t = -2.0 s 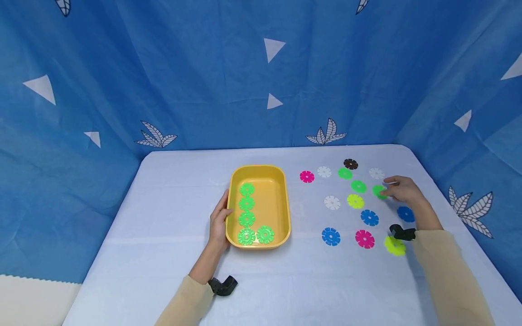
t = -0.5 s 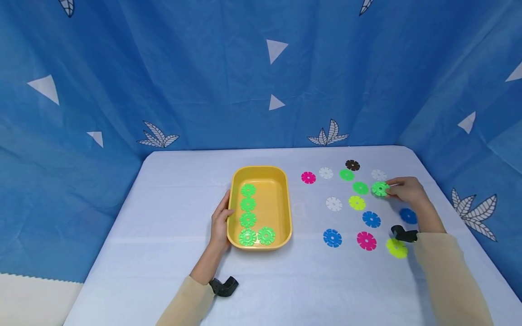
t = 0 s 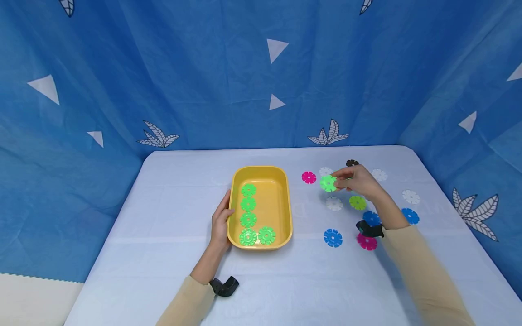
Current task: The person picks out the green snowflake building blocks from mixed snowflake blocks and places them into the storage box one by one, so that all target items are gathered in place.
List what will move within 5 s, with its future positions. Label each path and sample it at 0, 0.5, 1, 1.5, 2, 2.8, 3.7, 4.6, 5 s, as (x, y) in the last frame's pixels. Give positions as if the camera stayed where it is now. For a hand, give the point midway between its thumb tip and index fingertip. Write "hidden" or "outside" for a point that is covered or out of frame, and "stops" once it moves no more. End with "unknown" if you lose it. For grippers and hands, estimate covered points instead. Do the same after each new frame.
green snowflake block: (328, 183) (276, 193) (264, 211) (266, 217) stops
right hand: (334, 180) (278, 189) (265, 207) (266, 213) (267, 214) (269, 201) (364, 178) (365, 187) (366, 188)

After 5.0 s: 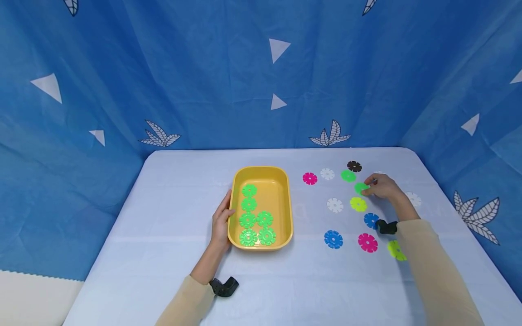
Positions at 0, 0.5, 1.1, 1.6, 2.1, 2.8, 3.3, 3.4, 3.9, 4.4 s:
green snowflake block: (362, 188) (364, 189) (338, 186) (293, 182) (268, 189) (266, 199) (266, 202) stops
right hand: (367, 189) (369, 187) (344, 183) (298, 178) (270, 185) (267, 194) (266, 198) (266, 199) (267, 198) (265, 190)

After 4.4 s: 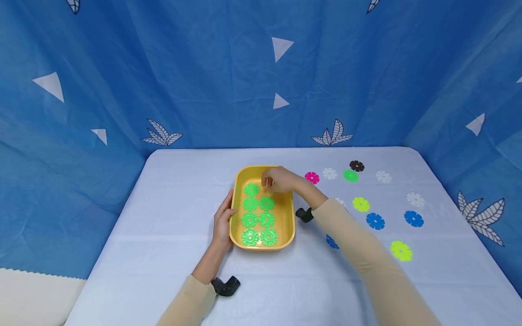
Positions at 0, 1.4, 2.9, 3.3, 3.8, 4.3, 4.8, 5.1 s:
green snowflake block: (351, 176) (351, 175) (330, 172) (302, 168) (273, 176) (267, 184) stops
right hand: (267, 189) (355, 177) (335, 169) (306, 165) (275, 172) (269, 179) stops

